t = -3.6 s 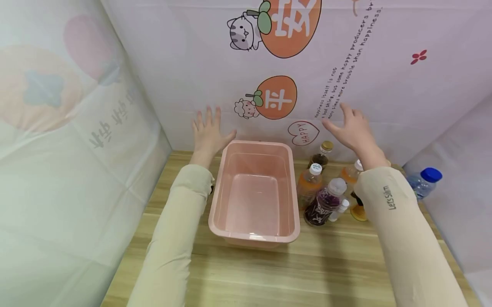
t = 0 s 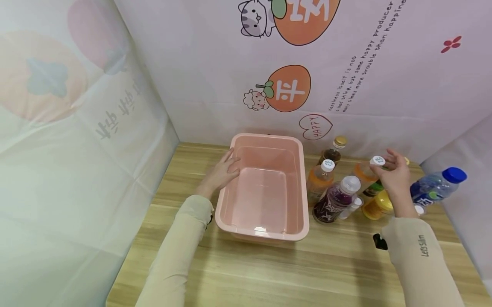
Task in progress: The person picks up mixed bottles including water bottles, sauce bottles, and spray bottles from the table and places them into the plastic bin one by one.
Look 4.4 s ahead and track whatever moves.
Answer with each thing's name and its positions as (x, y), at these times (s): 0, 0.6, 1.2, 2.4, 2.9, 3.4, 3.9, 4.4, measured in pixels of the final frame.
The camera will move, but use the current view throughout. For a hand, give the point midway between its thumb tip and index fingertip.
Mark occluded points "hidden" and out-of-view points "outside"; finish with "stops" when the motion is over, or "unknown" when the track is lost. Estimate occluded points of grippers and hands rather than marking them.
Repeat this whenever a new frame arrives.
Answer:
orange drink bottle with white cap: (366, 174) (375, 168) (382, 150) (320, 110) (279, 133) (264, 150) (257, 159) (250, 162)
right hand: (385, 156) (400, 143) (417, 114) (348, 63) (294, 92) (277, 117) (267, 133) (260, 140)

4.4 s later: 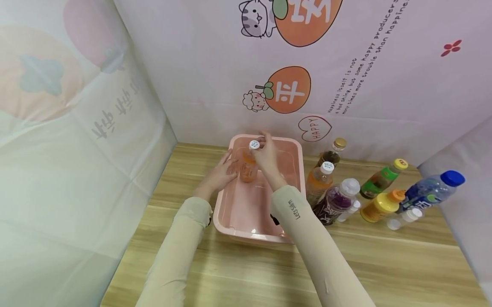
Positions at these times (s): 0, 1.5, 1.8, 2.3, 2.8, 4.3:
right hand: (260, 141) (263, 140) (269, 139) (279, 131) (297, 130) (334, 151)

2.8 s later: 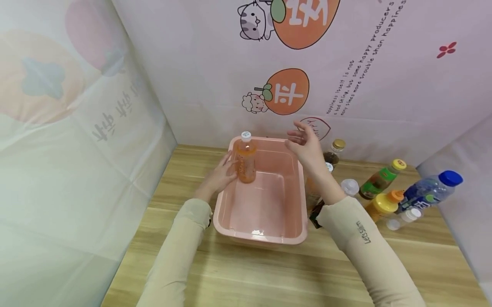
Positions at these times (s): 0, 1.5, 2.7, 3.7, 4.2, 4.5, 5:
orange drink bottle with white cap: (314, 185) (314, 185) (314, 185) (318, 171) (319, 163) (319, 158) (319, 150)
right hand: (296, 131) (333, 152) (329, 162) (338, 144) (343, 126) (346, 118) (348, 106)

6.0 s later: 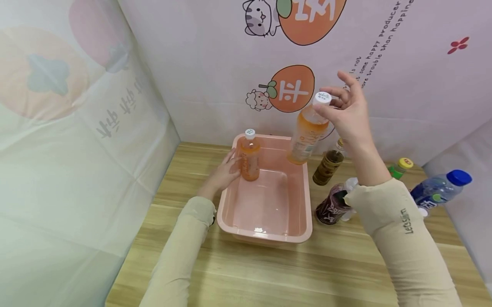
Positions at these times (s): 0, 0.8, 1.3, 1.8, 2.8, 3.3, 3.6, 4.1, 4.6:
orange drink bottle with white cap: (309, 131) (283, 146) (274, 155) (271, 160) stops
right hand: (331, 90) (301, 113) (290, 128) (285, 135) (283, 136) (290, 134) (298, 132) (325, 121) (354, 122)

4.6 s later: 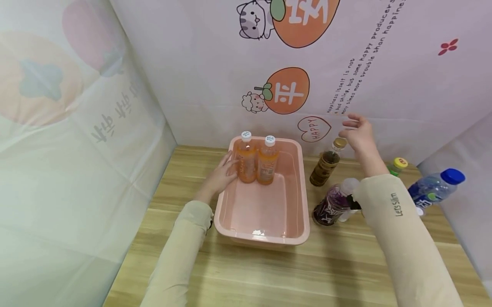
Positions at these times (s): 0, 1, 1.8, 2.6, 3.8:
right hand: (349, 123) (354, 136) (345, 140) (339, 143) (347, 140)

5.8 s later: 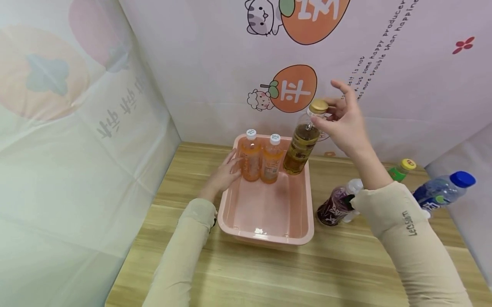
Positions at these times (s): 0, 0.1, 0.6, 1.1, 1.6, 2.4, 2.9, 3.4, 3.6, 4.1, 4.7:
brown glass bottle with gold cap: (304, 141) (301, 143) (297, 150) (293, 155) (291, 160) (289, 165) stops
right hand: (327, 99) (324, 102) (316, 114) (311, 124) (305, 131) (302, 137) (302, 139) stops

